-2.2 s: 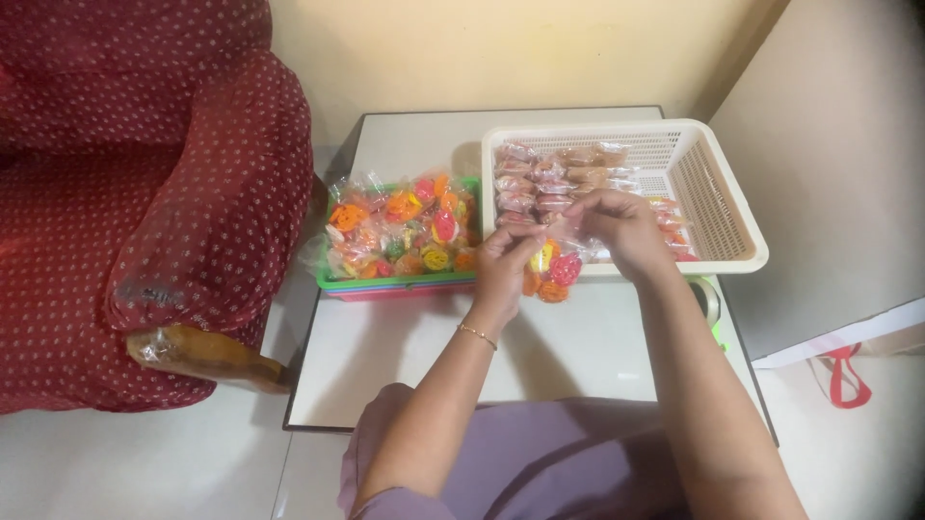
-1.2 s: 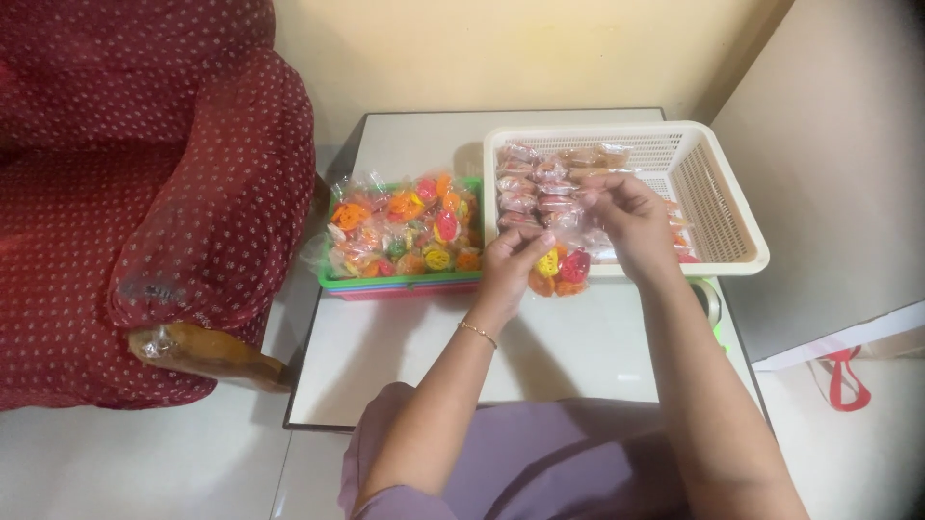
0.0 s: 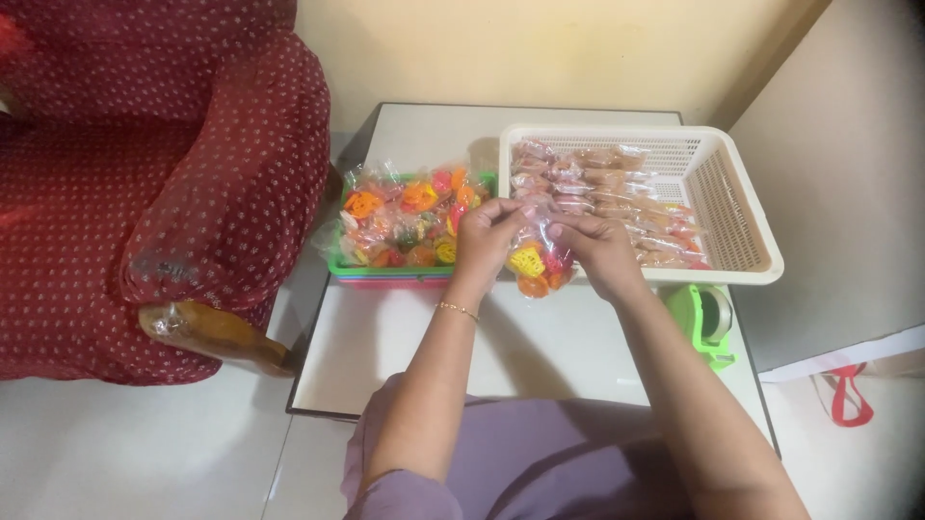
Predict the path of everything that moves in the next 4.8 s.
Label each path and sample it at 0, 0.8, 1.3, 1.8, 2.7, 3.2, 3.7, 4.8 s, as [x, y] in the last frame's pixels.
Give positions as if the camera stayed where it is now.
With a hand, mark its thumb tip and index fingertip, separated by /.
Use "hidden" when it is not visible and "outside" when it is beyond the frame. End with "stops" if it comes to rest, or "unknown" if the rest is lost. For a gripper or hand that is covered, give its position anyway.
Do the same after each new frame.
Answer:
clear bag of colorful round snacks: [538, 263] [538, 262] [536, 252] [551, 253] [555, 256] [556, 254] [559, 250] [550, 227]
left hand: [531, 212]/[530, 206] [523, 205]/[523, 210] [532, 216]/[536, 211] [554, 229]/[552, 206] [559, 226]/[551, 219] [561, 223]/[554, 215] [552, 225]/[547, 213] [538, 215]/[538, 206]
right hand: [552, 232]/[549, 218] [550, 230]/[544, 224] [566, 229]/[555, 228] [568, 224]/[567, 215] [572, 222]/[570, 214] [566, 229]/[569, 220] [568, 225]/[571, 213] [565, 214]/[561, 213]

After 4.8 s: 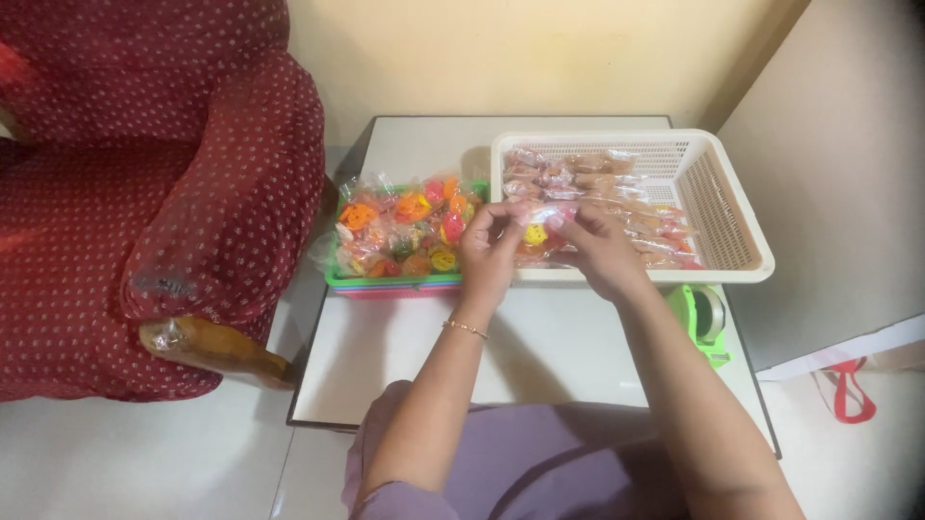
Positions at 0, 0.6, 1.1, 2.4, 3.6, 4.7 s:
clear bag of colorful round snacks: [541, 233] [538, 230] [543, 230] [591, 253] [643, 286] [634, 274]
left hand: [527, 221]/[527, 212] [537, 215]/[529, 205] [544, 223]/[536, 211] [584, 238]/[581, 229] [641, 271]/[638, 265] [626, 264]/[621, 259]
right hand: [555, 219]/[552, 219] [562, 218]/[557, 201] [569, 206]/[568, 201] [675, 233]/[673, 235] [706, 335]/[717, 339] [709, 352]/[715, 351]

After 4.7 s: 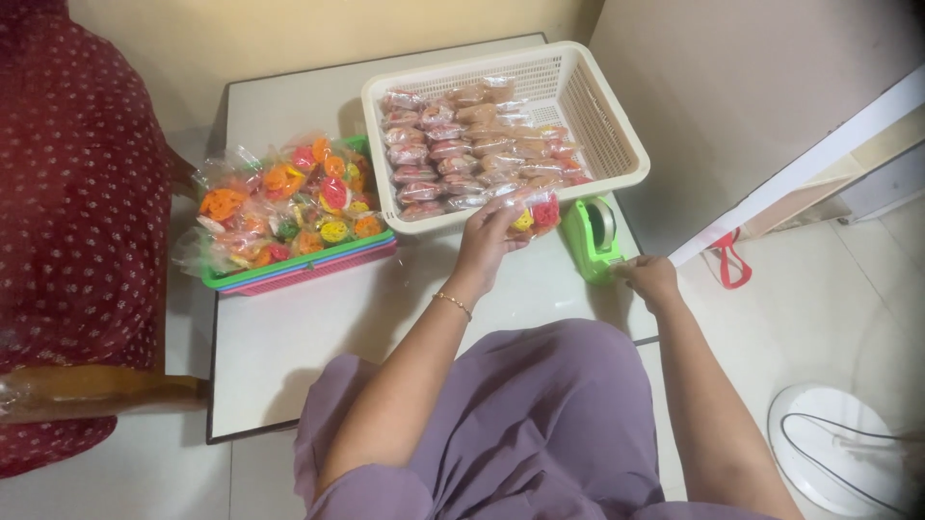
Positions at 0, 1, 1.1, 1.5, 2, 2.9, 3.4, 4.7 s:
clear bag of colorful round snacks: [533, 214] [475, 184] [472, 184] [458, 190] [416, 177] [422, 177] [417, 192] [408, 171]
left hand: [523, 206]/[520, 200] [463, 197]/[458, 172] [461, 197]/[455, 170] [454, 196]/[447, 163] [403, 180]/[398, 160] [430, 194]/[414, 172] [417, 183]/[410, 180] [424, 195]/[403, 174]
right hand: [621, 273]/[627, 270] [489, 196]/[491, 151] [483, 194]/[488, 152] [468, 183]/[482, 155] [427, 185]/[448, 151] [425, 202]/[427, 175] [429, 201]/[438, 193] [428, 186]/[440, 158]

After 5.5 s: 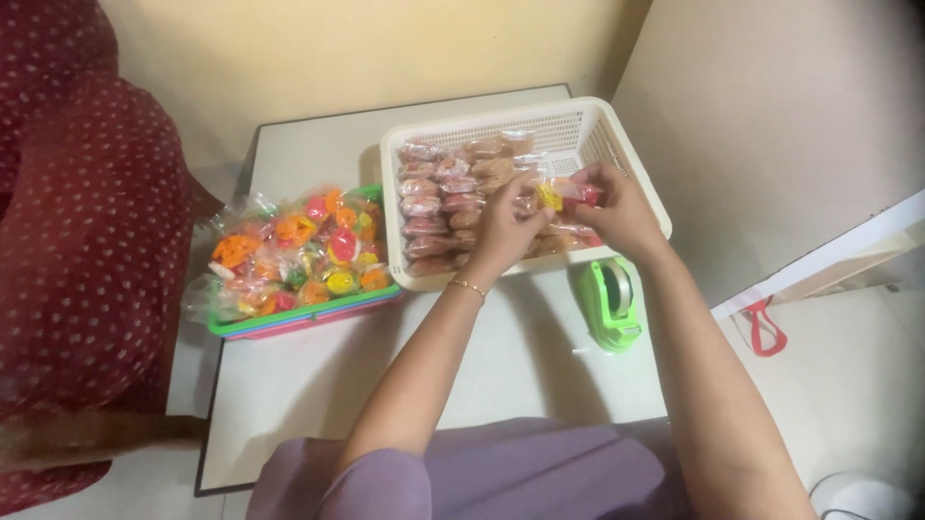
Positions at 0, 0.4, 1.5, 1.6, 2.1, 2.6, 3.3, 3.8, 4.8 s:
clear bag of colorful round snacks: [567, 196] [581, 165] [566, 189] [566, 190] [571, 187] stops
clear bag of colorful round snacks: [343, 244] [343, 244] [343, 244] [343, 244] [343, 244] [334, 242] [341, 238] [381, 236] [411, 297]
left hand: [549, 213]/[534, 168] [568, 170]/[566, 159] [550, 175]/[548, 177] [552, 175]/[551, 177] [407, 196]/[413, 184] [345, 256]/[332, 246] [361, 261]/[337, 223] [412, 267]/[378, 209] [389, 256]/[391, 257]
right hand: [571, 216]/[577, 183] [590, 177]/[588, 156] [566, 174]/[561, 165] [570, 176]/[572, 162] [518, 154]/[515, 143] [359, 235]/[370, 225] [359, 241]/[364, 219] [424, 222]/[435, 197] [457, 261]/[456, 260]

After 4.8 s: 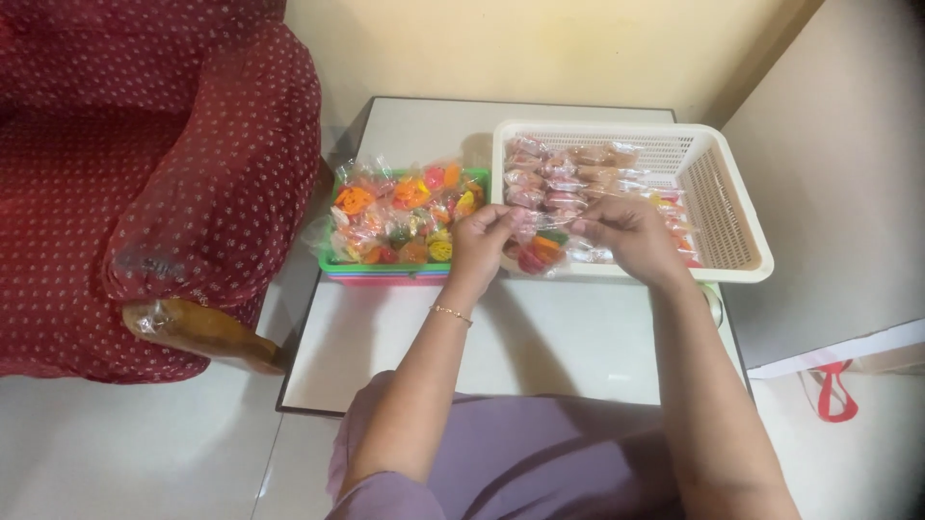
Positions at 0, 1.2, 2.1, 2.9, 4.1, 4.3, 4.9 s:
clear bag of colorful round snacks: [539, 248] [563, 229] [537, 244] [556, 239] [546, 248] [544, 250] [549, 242]
left hand: [523, 212]/[523, 214] [564, 231]/[550, 209] [527, 207]/[527, 210] [558, 245]/[548, 206] [548, 224]/[541, 215] [537, 218]/[534, 215] [547, 214]/[538, 209]
right hand: [578, 228]/[577, 227] [573, 229]/[572, 214] [560, 223]/[551, 216] [579, 214]/[578, 211] [570, 224]/[568, 219] [571, 211]/[569, 207] [568, 215]/[572, 216]

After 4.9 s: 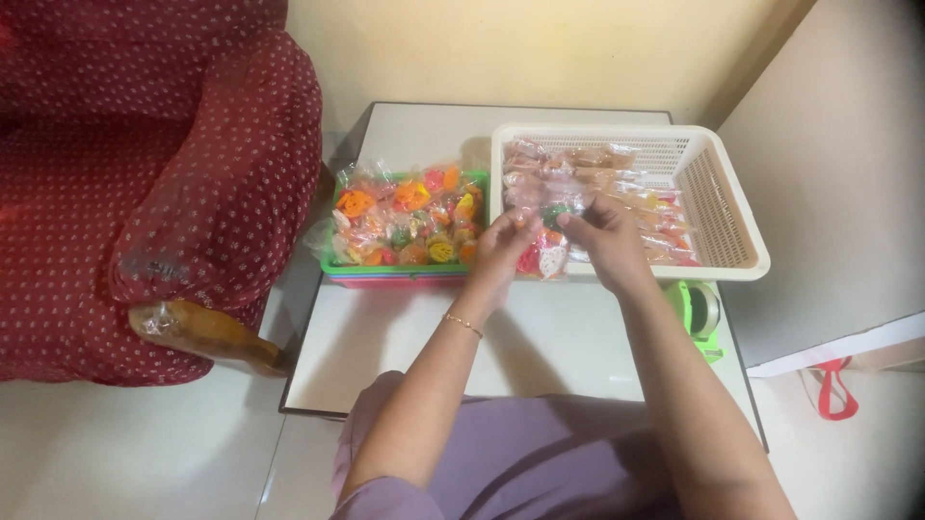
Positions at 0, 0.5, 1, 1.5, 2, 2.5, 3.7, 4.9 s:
clear bag of colorful round snacks: [545, 246] [545, 239] [553, 235] [547, 255] [535, 260] [533, 265] [533, 263] [543, 263]
left hand: [543, 218]/[534, 213] [564, 267]/[546, 225] [566, 270]/[549, 228] [540, 225]/[542, 223] [529, 217]/[543, 220] [521, 216]/[533, 228] [519, 212]/[518, 218] [541, 228]/[536, 225]
right hand: [564, 219]/[568, 220] [558, 216]/[564, 199] [562, 220]/[564, 194] [562, 211]/[561, 209] [553, 230]/[552, 226] [554, 222]/[552, 219] [546, 237]/[544, 232] [565, 229]/[564, 213]

